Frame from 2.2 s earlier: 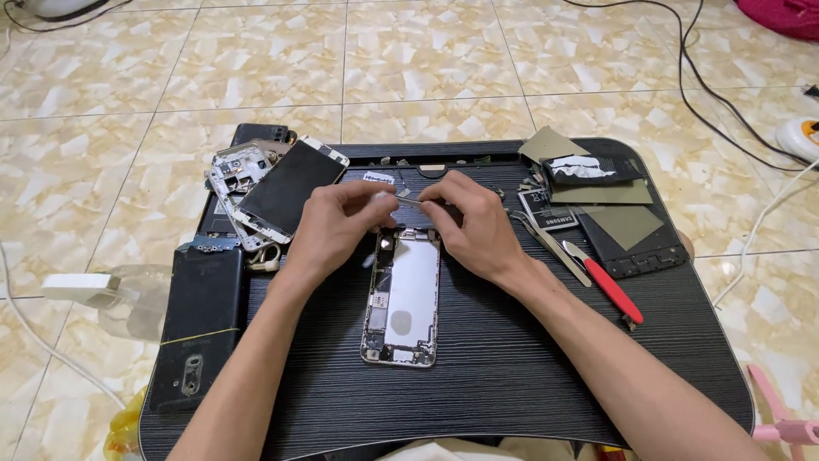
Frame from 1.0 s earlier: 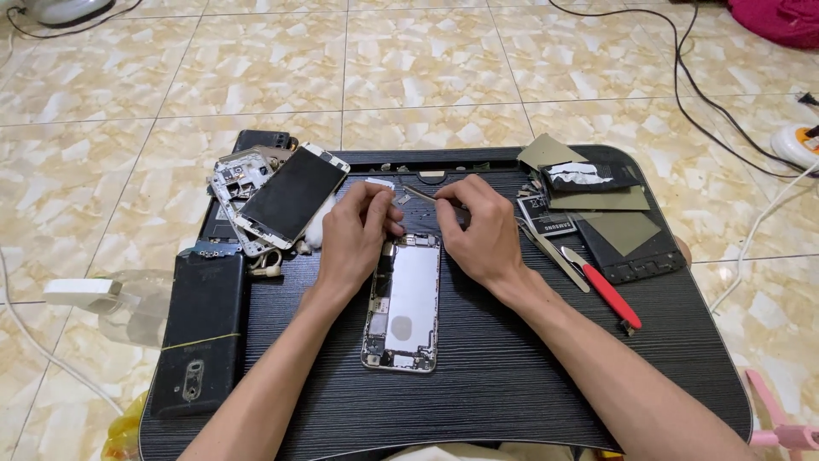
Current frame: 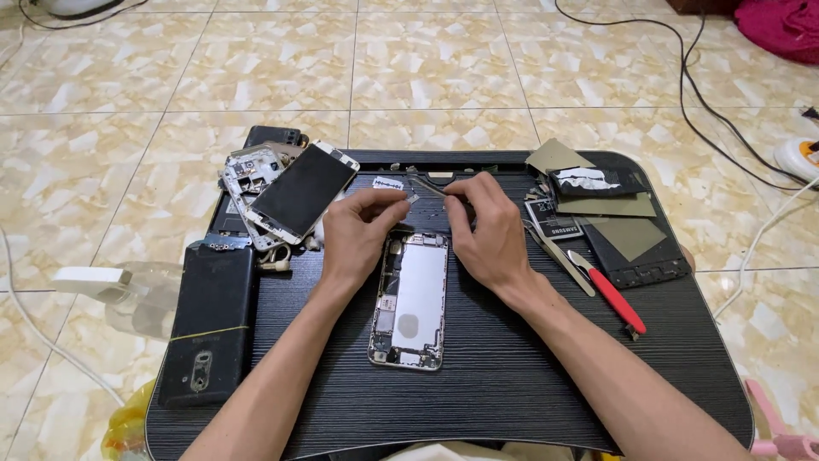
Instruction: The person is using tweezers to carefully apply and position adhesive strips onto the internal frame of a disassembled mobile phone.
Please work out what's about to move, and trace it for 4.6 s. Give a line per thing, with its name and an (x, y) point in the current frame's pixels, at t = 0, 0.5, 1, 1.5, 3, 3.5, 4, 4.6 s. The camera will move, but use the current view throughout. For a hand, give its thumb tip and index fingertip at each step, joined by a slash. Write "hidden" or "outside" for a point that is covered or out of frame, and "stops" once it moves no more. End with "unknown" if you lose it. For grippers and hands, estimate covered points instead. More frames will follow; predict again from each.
curved metal tweezers: (438, 191) (434, 192) (429, 202) stops
left hand: (407, 205)/(406, 196) (395, 196)/(398, 189) (397, 200)/(383, 184) (396, 200)/(383, 189) (398, 196)/(380, 182) (399, 195)/(379, 181) (403, 203)/(400, 190) (404, 202)/(395, 182)
right hand: (452, 197)/(445, 195) (447, 199)/(440, 195) (441, 206)/(435, 204) stops

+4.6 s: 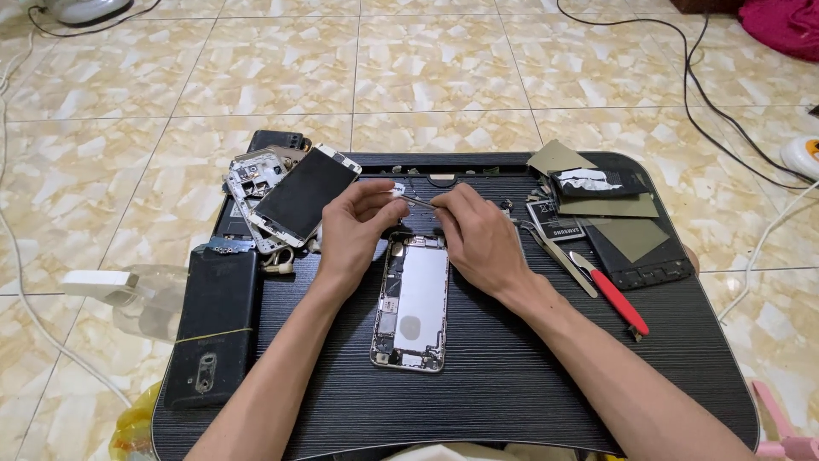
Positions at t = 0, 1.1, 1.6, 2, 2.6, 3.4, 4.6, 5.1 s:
curved metal tweezers: (426, 205) (426, 206) (368, 210) (304, 233) (198, 272) (215, 267) (249, 256) (341, 236)
clear spray bottle with white trigger head: (131, 295) (131, 295) (131, 295) (131, 295) (141, 294) (160, 285) (163, 286) (157, 294)
left hand: (404, 205)/(395, 185) (398, 205)/(391, 185) (290, 232)/(288, 221) (151, 299)/(38, 294) (180, 289)/(85, 262) (190, 286)/(111, 250) (205, 290)/(113, 267) (231, 247)/(218, 228)
right hand: (441, 210)/(431, 206) (439, 210)/(433, 208) (384, 213)/(378, 213) (270, 238)/(270, 237) (214, 267)/(225, 272) (228, 260)/(235, 264) (265, 252)/(270, 256) (359, 239)/(356, 238)

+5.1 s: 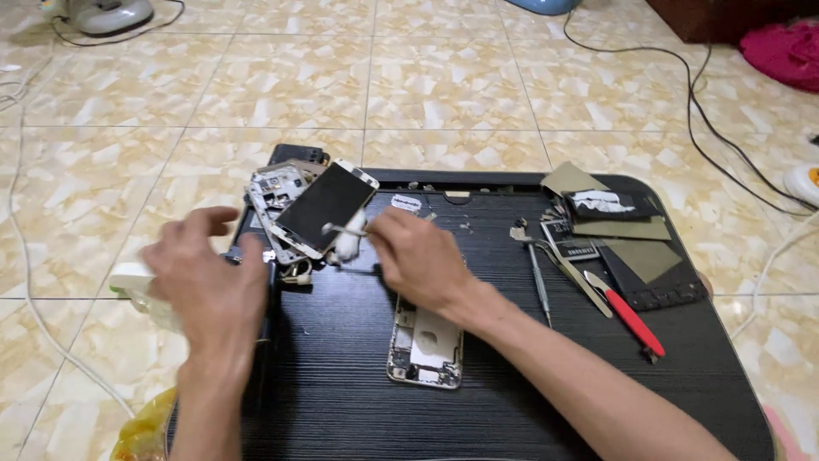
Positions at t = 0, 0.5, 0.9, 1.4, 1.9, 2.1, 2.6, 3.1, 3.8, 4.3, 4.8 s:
curved metal tweezers: (357, 232) (470, 225) (481, 221) (476, 241) (491, 231) (495, 219) (487, 222) (486, 220) (486, 221) (483, 220) (481, 214)
opened phone frame with silver battery bay: (429, 323) (429, 323) (429, 323) (441, 297) (446, 274) (450, 260) (456, 254) (457, 252) (455, 254) stops
left hand: (248, 236)/(236, 216) (435, 261)/(409, 229) (490, 287)/(410, 244) (482, 291)/(425, 239) (453, 231)/(449, 247) (457, 216)/(453, 234) (459, 213)/(456, 222) (458, 218)/(462, 215) (456, 220)/(458, 216) (463, 205)/(447, 203) (437, 196)/(439, 207)
right hand: (375, 236)/(372, 234) (489, 232)/(482, 230) (498, 225)/(495, 228) (492, 243)/(489, 245) (510, 236)/(505, 237) (514, 223)/(506, 226) (505, 229)/(500, 227) (505, 229)/(499, 226) (504, 231)/(497, 227) (502, 227)/(497, 230) (502, 218)/(491, 226)

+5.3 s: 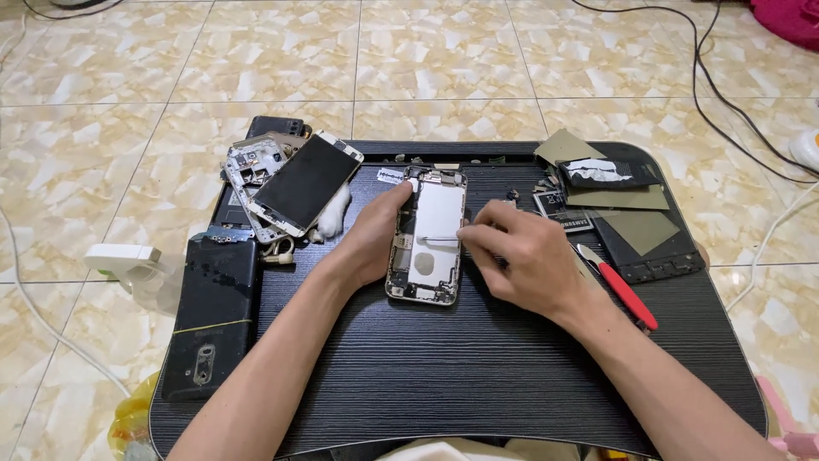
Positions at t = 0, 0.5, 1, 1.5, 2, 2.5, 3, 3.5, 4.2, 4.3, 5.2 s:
curved metal tweezers: (449, 237) (453, 237) (460, 227) (463, 249) (473, 243) (469, 241) (466, 219) (470, 204) (453, 225) (463, 208) (444, 207)
opened phone frame with silver battery bay: (427, 237) (426, 232) (427, 226) (427, 224) (422, 219) (418, 215) (421, 226) (420, 233) stops
left hand: (409, 180)/(417, 193) (420, 173)/(436, 186) (414, 172)/(428, 179) (407, 169)/(424, 176) (394, 165)/(433, 173) (370, 166)/(411, 165) (384, 166)/(431, 176) (389, 167)/(439, 185) (382, 171)/(451, 199) (386, 172)/(453, 204) (399, 167)/(421, 190)
right hand: (469, 233)/(462, 244) (475, 234)/(470, 244) (485, 225)/(478, 236) (484, 244)/(483, 256) (495, 235)/(495, 249) (489, 234)/(490, 246) (484, 222)/(480, 230) (491, 207)/(483, 211) (472, 224)/(463, 232) (485, 211)/(475, 217) (463, 203)/(455, 214)

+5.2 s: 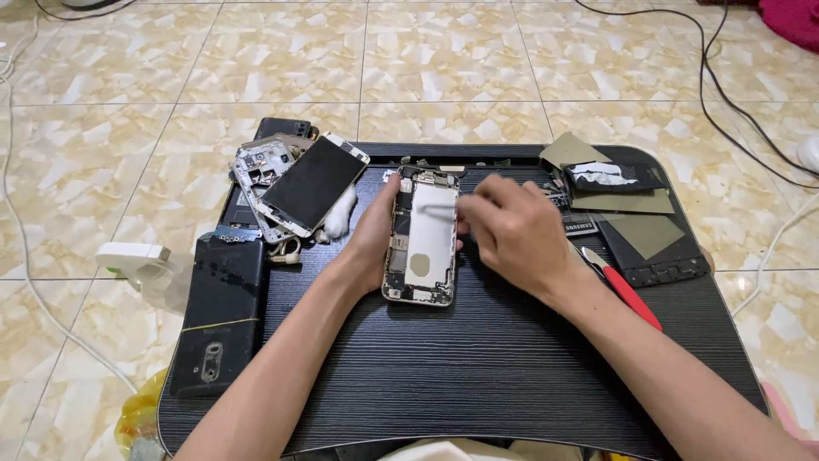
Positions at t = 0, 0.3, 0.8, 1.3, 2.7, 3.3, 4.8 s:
curved metal tweezers: (449, 207) (444, 204) (461, 208) (469, 213) (452, 194) (463, 214) (445, 211)
left hand: (404, 167)/(425, 190) (408, 168)/(434, 192) (403, 168)/(435, 189) (394, 171)/(439, 187) (416, 167)/(438, 192) (396, 176)/(454, 201) (386, 174)/(425, 188)
right hand: (468, 203)/(460, 214) (464, 202)/(456, 211) (480, 202)/(474, 215) (486, 208)/(485, 218) (475, 193)/(465, 197) (480, 208)/(477, 218) (461, 213)/(454, 218)

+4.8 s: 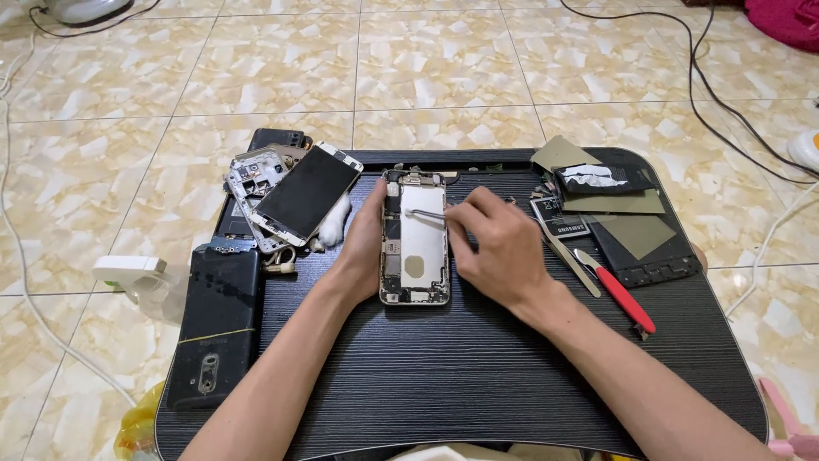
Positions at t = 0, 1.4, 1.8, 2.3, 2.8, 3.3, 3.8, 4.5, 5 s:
curved metal tweezers: (438, 215) (437, 228) (436, 226) (438, 215) (438, 215) (432, 236) (435, 220) (426, 255) (434, 254)
left hand: (379, 180)/(418, 193) (398, 174)/(418, 190) (403, 173)/(417, 192) (401, 178)/(419, 197) (391, 184)/(416, 203) (378, 180)/(417, 196) (385, 176)/(416, 190) (376, 177)/(439, 190) (378, 172)/(434, 182)
right hand: (453, 217)/(447, 223) (454, 222)/(445, 230) (452, 222)/(447, 229) (458, 214)/(448, 219) (459, 214)/(448, 218) (452, 228)/(441, 235) (457, 213)/(445, 219) (444, 247)/(435, 256) (449, 242)/(442, 252)

